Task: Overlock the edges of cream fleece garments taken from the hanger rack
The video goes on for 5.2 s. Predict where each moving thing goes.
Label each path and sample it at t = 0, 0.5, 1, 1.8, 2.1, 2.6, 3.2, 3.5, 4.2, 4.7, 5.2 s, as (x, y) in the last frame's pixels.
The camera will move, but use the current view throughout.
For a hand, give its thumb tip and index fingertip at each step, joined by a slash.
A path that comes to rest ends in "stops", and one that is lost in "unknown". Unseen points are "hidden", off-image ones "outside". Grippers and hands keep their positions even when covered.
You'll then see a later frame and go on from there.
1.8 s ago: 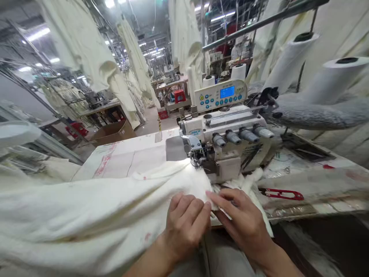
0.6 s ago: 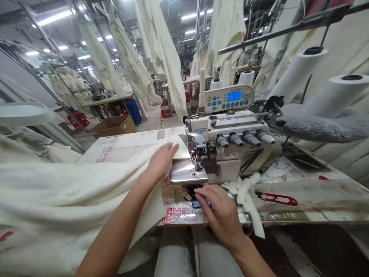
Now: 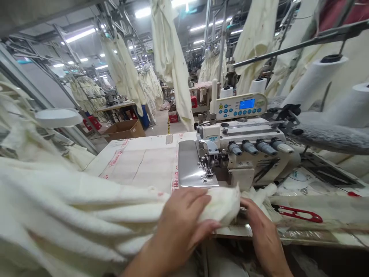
cream fleece garment: (104, 215) outside stops
cream fleece garment: hidden hidden (44, 233) (71, 222) (52, 236) (87, 216) outside (94, 238) (84, 273) outside outside

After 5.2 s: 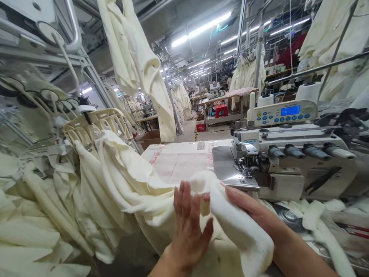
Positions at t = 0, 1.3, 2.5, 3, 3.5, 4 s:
cream fleece garment: (179, 208) (173, 181) (178, 187) (185, 177) (189, 181) (196, 181)
left hand: (203, 214)/(191, 189) (191, 198)/(193, 186) (185, 130)/(187, 134) (251, 179)/(246, 182) (244, 171)/(244, 173) (242, 168)/(242, 171)
right hand: (225, 189)/(209, 199) (249, 112)/(244, 107) unknown

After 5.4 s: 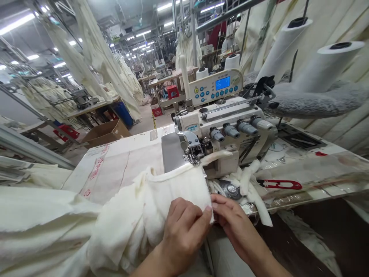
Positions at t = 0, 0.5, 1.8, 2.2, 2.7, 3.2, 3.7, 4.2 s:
cream fleece garment: (127, 227) (137, 204) (109, 223) (113, 235) (114, 229) (126, 214) (129, 211) (97, 235)
left hand: (208, 223)/(212, 214) (190, 166)/(187, 167) (200, 213)/(212, 203) (203, 216)/(212, 208) (206, 205)/(210, 205) (179, 157)/(179, 156) (174, 142)/(172, 142) (150, 172)/(145, 165)
right hand: (207, 201)/(206, 206) (211, 193)/(212, 202) (215, 214)/(214, 195) (216, 209)/(220, 200) (222, 197)/(212, 198) (215, 184)/(207, 183) (207, 168)/(205, 168) (200, 203)/(195, 198)

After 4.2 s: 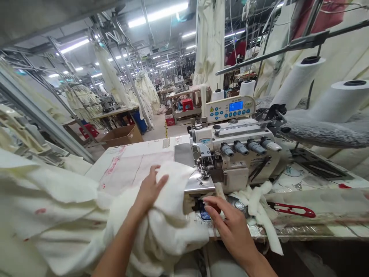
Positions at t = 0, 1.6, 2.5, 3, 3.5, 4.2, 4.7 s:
cream fleece garment: (115, 219) outside stops
cream fleece garment: hidden (20, 248) (6, 273) hidden hidden hidden (132, 248)
left hand: (165, 173)/(160, 168) outside outside unknown
right hand: (208, 206)/(203, 201) outside unknown

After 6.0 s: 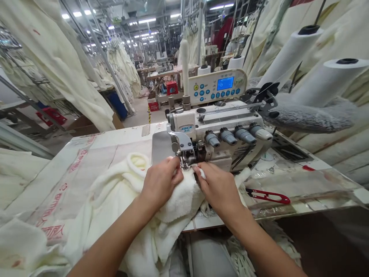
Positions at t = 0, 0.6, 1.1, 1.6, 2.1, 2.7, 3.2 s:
cream fleece garment: (135, 212) (122, 218) (124, 221) (121, 223) (122, 213) (124, 212) (119, 215)
left hand: (176, 169)/(177, 172) (182, 210)/(188, 198) (188, 233)/(198, 222) (184, 242)/(195, 232) (191, 185)/(191, 171) (179, 204)/(190, 190) (166, 197)/(180, 180)
right hand: (197, 168)/(197, 174) (203, 197)/(198, 188) (192, 237)/(187, 240) (208, 228)/(197, 213) (209, 218)/(195, 216) (212, 212)/(202, 209) (204, 200)/(197, 198)

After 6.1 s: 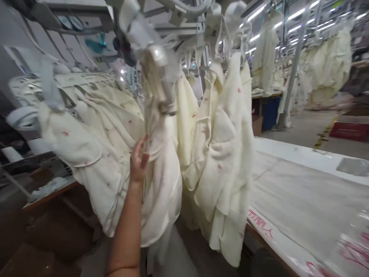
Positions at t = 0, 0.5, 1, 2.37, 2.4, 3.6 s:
cream fleece garment: (160, 177) (207, 168) (287, 227) (319, 209) (320, 209) outside
left hand: (154, 151)/(154, 147) (198, 165)/(196, 164) unknown

